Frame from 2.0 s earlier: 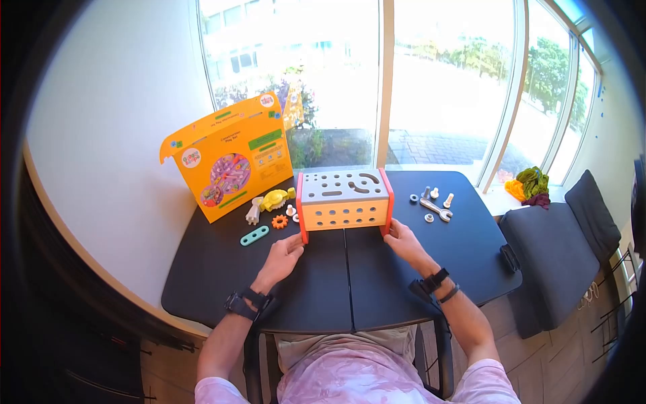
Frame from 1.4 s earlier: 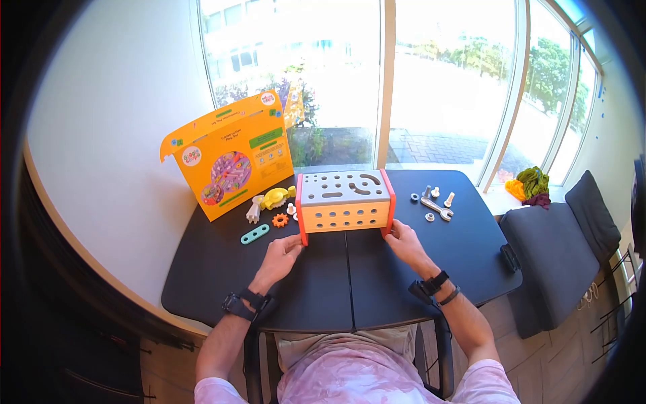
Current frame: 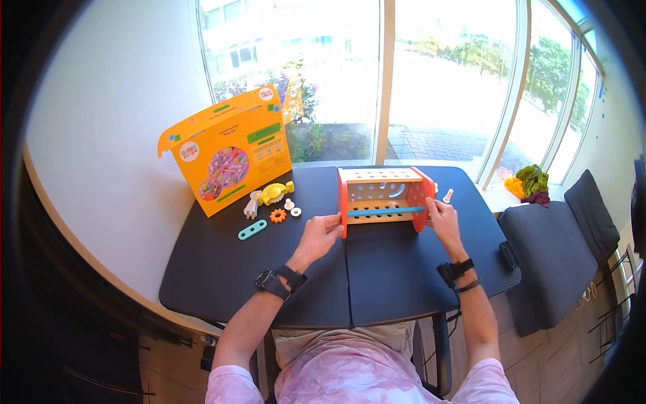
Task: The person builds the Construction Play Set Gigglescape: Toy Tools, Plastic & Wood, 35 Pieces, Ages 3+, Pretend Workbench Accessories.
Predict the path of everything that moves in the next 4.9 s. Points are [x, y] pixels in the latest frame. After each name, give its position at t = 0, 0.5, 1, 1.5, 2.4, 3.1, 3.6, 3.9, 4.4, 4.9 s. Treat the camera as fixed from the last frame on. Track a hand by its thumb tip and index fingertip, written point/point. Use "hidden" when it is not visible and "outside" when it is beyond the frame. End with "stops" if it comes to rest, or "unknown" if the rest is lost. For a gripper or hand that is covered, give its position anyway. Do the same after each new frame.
wooden toy wrench: [441, 206] [441, 206] [441, 206] [439, 205] [449, 222] [449, 215] [448, 211] [449, 208] [450, 198] [456, 185]
left hand: [341, 227]/[342, 213] [344, 227]/[344, 215] [301, 228]/[298, 218] [270, 230]/[271, 224] [260, 229]/[261, 225] [259, 229]/[261, 225] [258, 229]/[260, 224] [256, 228]/[257, 223] [266, 217]/[266, 212] [293, 219]/[297, 212]
right hand: [429, 198]/[426, 203] [429, 198]/[426, 205] [471, 189]/[464, 190] [442, 212]/[438, 206] [460, 225]/[451, 221] [457, 222]/[455, 218] [452, 222]/[455, 214] [453, 218]/[455, 211] [453, 207]/[454, 203] [458, 199]/[458, 191]

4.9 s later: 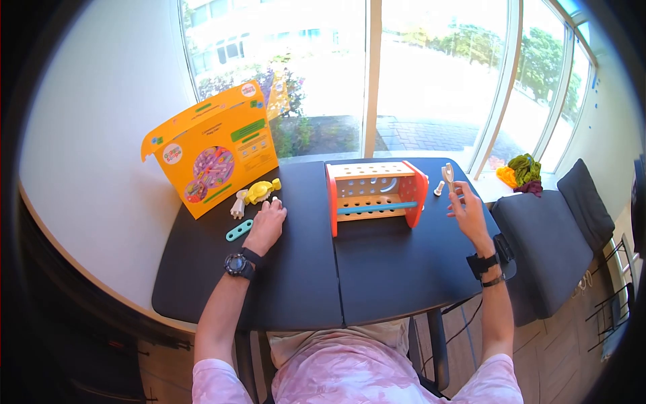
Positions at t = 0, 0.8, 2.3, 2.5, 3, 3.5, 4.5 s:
wooden toy wrench: [450, 182] [329, 240] [359, 222] [360, 208] [350, 200] stops
white toy nut: [289, 218] [304, 237] [351, 202] [349, 192] hidden hidden hidden
white toy bolt: [276, 200] [276, 200] [276, 200] [276, 200] [286, 202] [315, 202] [324, 200]
left hand: [281, 218]/[284, 210] [297, 231]/[308, 230] [277, 211]/[270, 205] [274, 205]/[267, 199] [289, 204]/[284, 202] [316, 207]/[317, 202] [324, 203]/[328, 194]
right hand: [451, 193]/[451, 185] [349, 249]/[345, 234] [368, 224]/[358, 220] [369, 207]/[360, 208] [350, 194]/[350, 203] [345, 188]/[348, 197] [346, 196]/[349, 203]

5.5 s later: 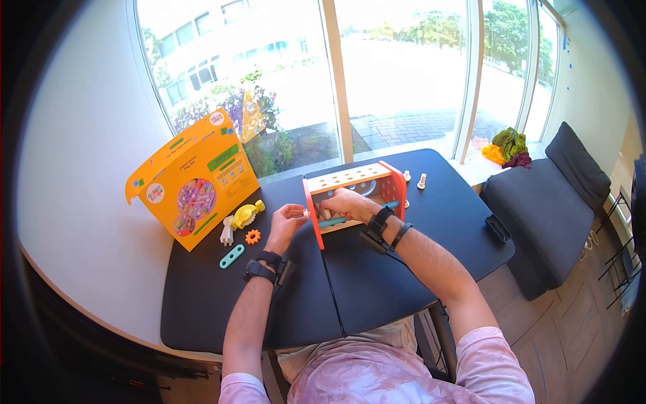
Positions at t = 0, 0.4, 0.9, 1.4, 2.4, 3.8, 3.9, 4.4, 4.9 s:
wooden toy wrench: [326, 212] [325, 212] [326, 212] [326, 212] [325, 212] [324, 211] [324, 211] [339, 199] [404, 155]
left hand: [306, 217]/[304, 209] [306, 216]/[304, 207] [306, 213]/[302, 206] [305, 213]/[300, 206] [306, 212]/[300, 206] [308, 216]/[307, 211] [307, 216]/[307, 212] [296, 212]/[292, 203] [296, 208]/[302, 197]
right hand: [321, 206]/[330, 213] [321, 206]/[330, 214] [322, 205]/[331, 213] [321, 204]/[330, 213] [323, 206]/[334, 215] [320, 204]/[327, 213] [318, 203]/[326, 213] [350, 203]/[348, 209] [410, 160]/[401, 163]

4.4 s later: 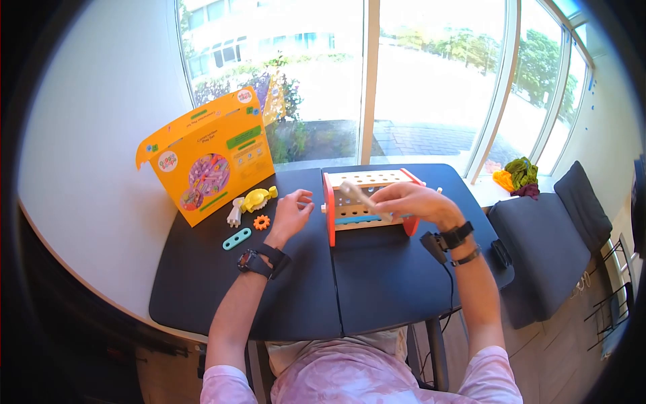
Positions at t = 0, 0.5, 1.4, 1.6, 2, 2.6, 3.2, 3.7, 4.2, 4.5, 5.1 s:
wooden toy toolbox with red ends: [372, 203] [373, 203] [331, 209] stops
wooden toy wrench: [363, 199] [430, 167] [384, 175] [383, 175] [384, 175] [341, 226] [323, 246] [317, 246] [317, 241] [323, 237] [327, 239]
gray toy nut: hidden hidden hidden hidden hidden [402, 196] [402, 196] [399, 196] [384, 182] [344, 232] [349, 236]
left hand: [312, 205]/[310, 195] [315, 201]/[322, 191] [273, 211]/[282, 204] [271, 211]/[280, 204] [269, 212]/[278, 205] [330, 254]/[334, 231] [323, 266]/[323, 251] [318, 266]/[315, 246] [311, 257]/[309, 246] [309, 251]/[312, 244] [309, 256]/[316, 245]
right hand: [375, 205]/[370, 211] [435, 173]/[425, 175] [390, 183]/[381, 186] [389, 183]/[380, 186] [390, 182]/[381, 186] [339, 244]/[329, 239] [404, 187]/[403, 188] [404, 195]/[400, 195] [388, 184]/[384, 186] [359, 225]/[349, 229] [366, 225]/[353, 231]

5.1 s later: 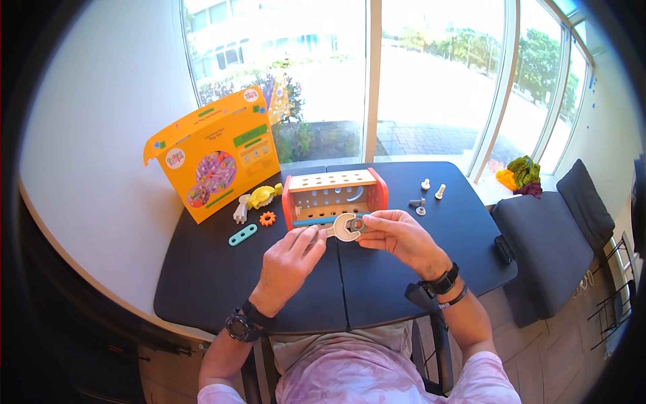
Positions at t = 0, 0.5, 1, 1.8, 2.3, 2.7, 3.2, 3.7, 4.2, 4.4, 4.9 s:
wooden toy wrench: [333, 230] [337, 231] [350, 235] [355, 248] [355, 248] [354, 248] [343, 221] [345, 205] [349, 201] stops
gray toy nut: [355, 224] [359, 220] [363, 215] [360, 221] [359, 220] [358, 221] [343, 201] [344, 188] hidden hidden hidden
gray toy bolt: [417, 202] [417, 202] [417, 202] [417, 202] [417, 202] [417, 202] [415, 203] [413, 177] [351, 148] [346, 162] [343, 169]
left hand: [316, 247]/[322, 236] [319, 249]/[329, 238] [342, 259]/[344, 242] [352, 261]/[356, 252] unknown
right hand: [371, 215]/[359, 222] [370, 216]/[358, 220] [372, 211]/[366, 217] [360, 220]/[364, 222] [359, 224]/[360, 223] [371, 209]/[368, 218] [427, 199]/[425, 195] [419, 181]/[421, 177] [358, 145]/[354, 139] [351, 156]/[343, 153] [346, 163]/[338, 161]

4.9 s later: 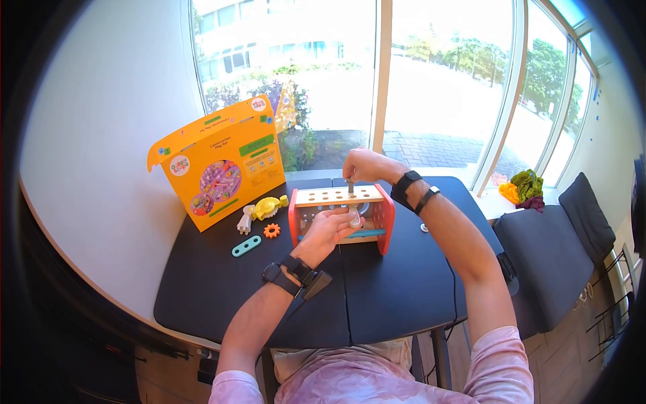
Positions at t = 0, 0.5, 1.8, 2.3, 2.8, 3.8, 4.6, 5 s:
right hand: [354, 179]/[346, 176] [350, 188]/[357, 185] [341, 182]/[353, 182] [342, 182]/[354, 182] [342, 180]/[355, 182] [339, 180]/[355, 185] [339, 182]/[356, 186] [340, 186]/[355, 185]

